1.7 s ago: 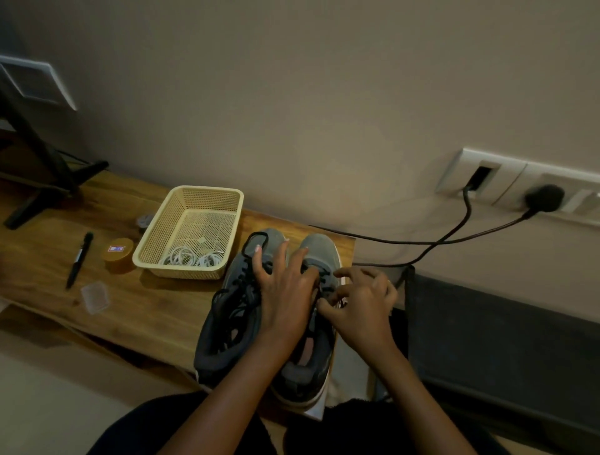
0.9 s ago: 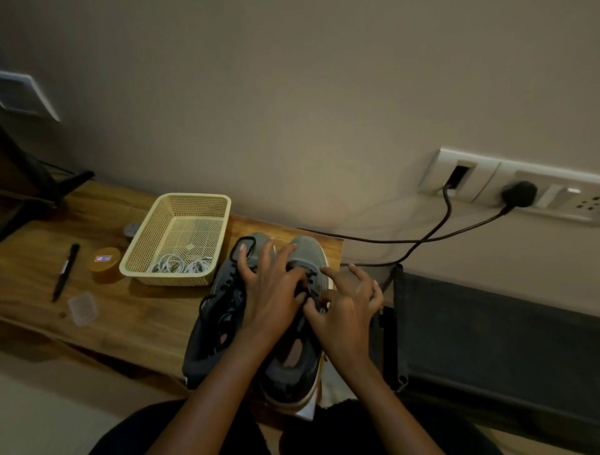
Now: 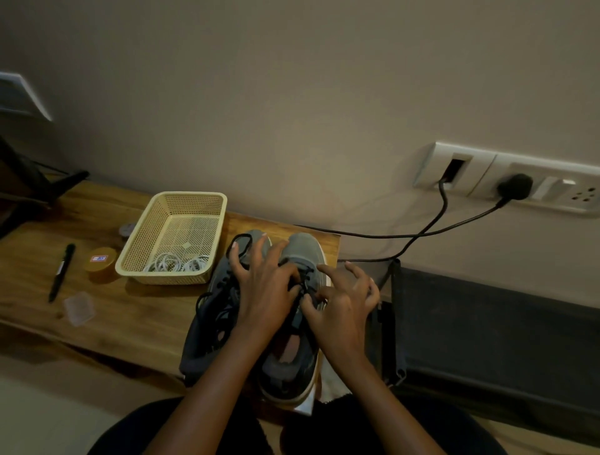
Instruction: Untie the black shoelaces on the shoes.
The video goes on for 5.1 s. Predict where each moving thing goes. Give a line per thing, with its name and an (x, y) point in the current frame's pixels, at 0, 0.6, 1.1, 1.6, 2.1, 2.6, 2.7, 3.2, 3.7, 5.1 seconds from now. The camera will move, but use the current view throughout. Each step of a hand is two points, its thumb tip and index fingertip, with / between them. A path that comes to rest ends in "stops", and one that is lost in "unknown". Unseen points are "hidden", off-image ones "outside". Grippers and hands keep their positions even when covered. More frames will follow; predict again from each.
black shoelace: (306, 282) (308, 284) (295, 276) (306, 283) (300, 276) (296, 276) (294, 276) (305, 281) (301, 283) (298, 279)
left hand: (294, 296)/(292, 286) (300, 279)/(301, 270) (276, 260)/(275, 258) (299, 283)/(297, 279) (293, 278)/(293, 255) (281, 264)/(278, 264) (273, 261)/(270, 257) (297, 280)/(295, 277) (298, 283)/(298, 268) (285, 269)/(284, 269)

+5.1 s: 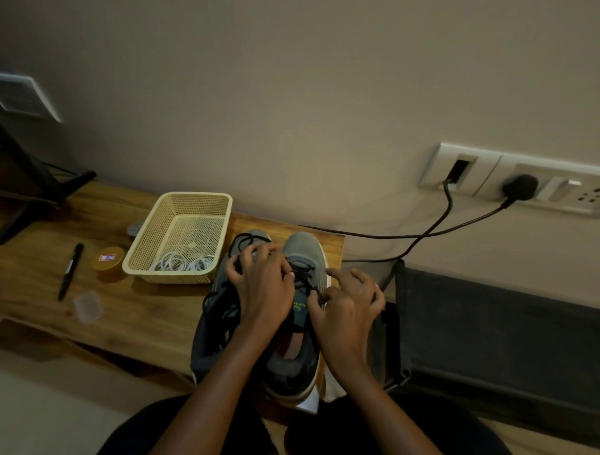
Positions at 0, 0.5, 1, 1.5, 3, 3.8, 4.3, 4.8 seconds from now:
black shoelace: (303, 279) (270, 266) (287, 275) (293, 271) (297, 274) (285, 274) (298, 276) (289, 274)
left hand: (290, 269)/(289, 269) (231, 238)/(221, 220) (288, 282)/(276, 264) (283, 290)/(274, 292) (285, 283)/(277, 280) (282, 283)/(274, 285) stops
right hand: (313, 294)/(319, 300) (306, 289)/(313, 297) (293, 279)/(293, 273) (321, 261)/(323, 260) (318, 262)/(318, 263) (295, 271)/(293, 274) (328, 267)/(328, 270) (308, 269)/(306, 274)

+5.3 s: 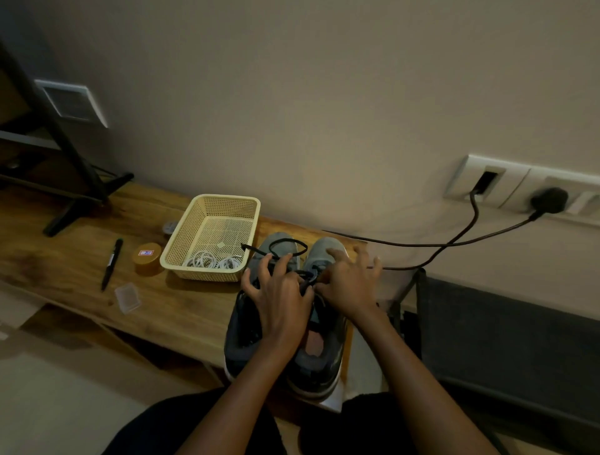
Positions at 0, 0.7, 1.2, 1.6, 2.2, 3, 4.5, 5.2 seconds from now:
black shoelace: (309, 277) (310, 276) (328, 282) (312, 276) (326, 273) (327, 269) (329, 270) (332, 271)
left hand: (309, 283)/(302, 282) (310, 283)/(302, 282) (308, 283)/(303, 284) (308, 284)/(300, 284) (322, 276)/(317, 257) (317, 250)/(314, 251) (317, 253)/(316, 250) (330, 267)/(330, 266)
right hand: (317, 281)/(317, 282) (320, 277)/(321, 278) (360, 276)/(362, 286) (321, 278)/(320, 278) (343, 267)/(349, 267) (341, 279)/(344, 280) (341, 276)/(343, 282) (342, 273)/(344, 269)

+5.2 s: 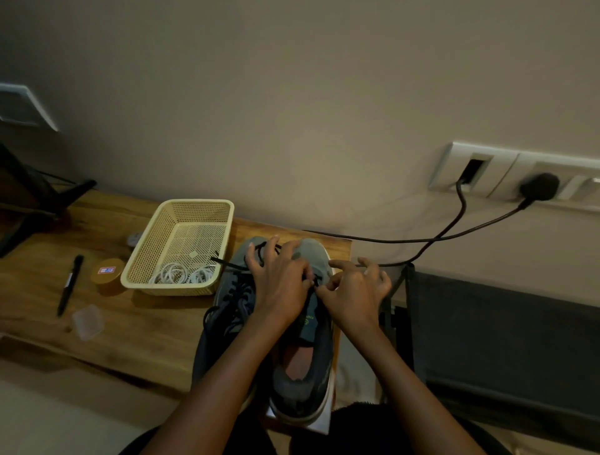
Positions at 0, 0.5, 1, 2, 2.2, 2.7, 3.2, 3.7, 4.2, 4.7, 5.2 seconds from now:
black shoelace: (313, 278) (313, 278) (300, 272) (308, 281) (312, 279) (308, 278) (292, 271) (280, 257) (305, 275) (294, 270) (291, 270)
left hand: (311, 274)/(310, 272) (315, 287)/(314, 275) (279, 253)/(279, 247) (311, 284)/(312, 269) (311, 273)/(309, 273) (299, 267)/(302, 256) (268, 250)/(271, 253) (311, 295)/(293, 266) (289, 284)/(284, 282) stops
right hand: (323, 279)/(325, 274) (321, 279)/(324, 275) (323, 280)/(324, 279) (322, 281)/(321, 281) (321, 280)/(323, 286) (322, 281)/(323, 279) (326, 281)/(325, 284) (310, 272)/(307, 270) (335, 264)/(335, 266) (308, 272)/(308, 276) (307, 281)/(301, 280)

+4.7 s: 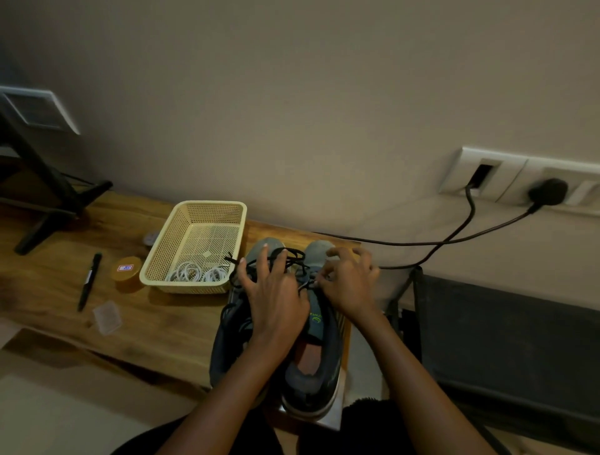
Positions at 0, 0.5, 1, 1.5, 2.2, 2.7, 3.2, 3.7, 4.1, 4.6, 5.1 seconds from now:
black shoelace: (306, 270) (303, 270) (304, 269) (317, 277) (320, 278) (309, 274) (304, 273) (312, 276) (312, 276) (308, 277) (306, 277)
right hand: (319, 272)/(320, 277) (318, 281)/(313, 280) (333, 270)/(329, 266) (354, 264)/(352, 270) (355, 270)/(354, 277) (326, 273)/(326, 276) (317, 280)/(313, 280) (333, 275)/(334, 281) (343, 273)/(341, 273) (323, 278)/(319, 281) (315, 283)/(315, 279)

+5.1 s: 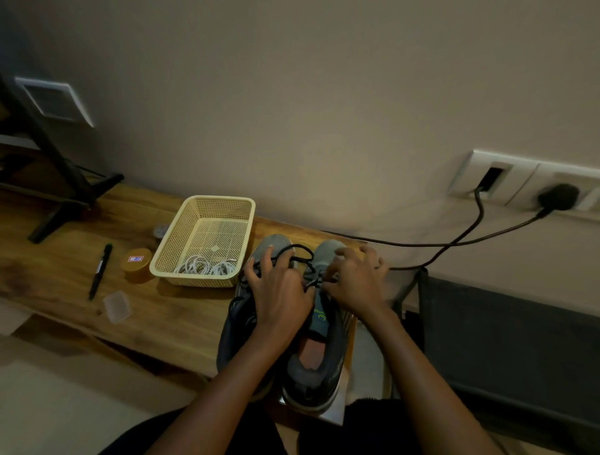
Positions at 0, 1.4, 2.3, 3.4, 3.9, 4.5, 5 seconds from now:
black shoelace: (313, 274) (312, 269) (327, 281) (332, 278) (327, 277) (318, 265) (327, 277)
left hand: (314, 281)/(305, 281) (313, 277)/(306, 270) (328, 277)/(328, 266) (329, 264)/(326, 266) (326, 275)/(330, 264) (305, 246)/(306, 250) (326, 267)/(323, 268)
right hand: (322, 280)/(321, 276) (332, 276)/(325, 282) (325, 280)/(343, 283) (339, 276)/(343, 277) (338, 276)/(341, 270) (339, 280)/(342, 288) (339, 277)/(340, 281)

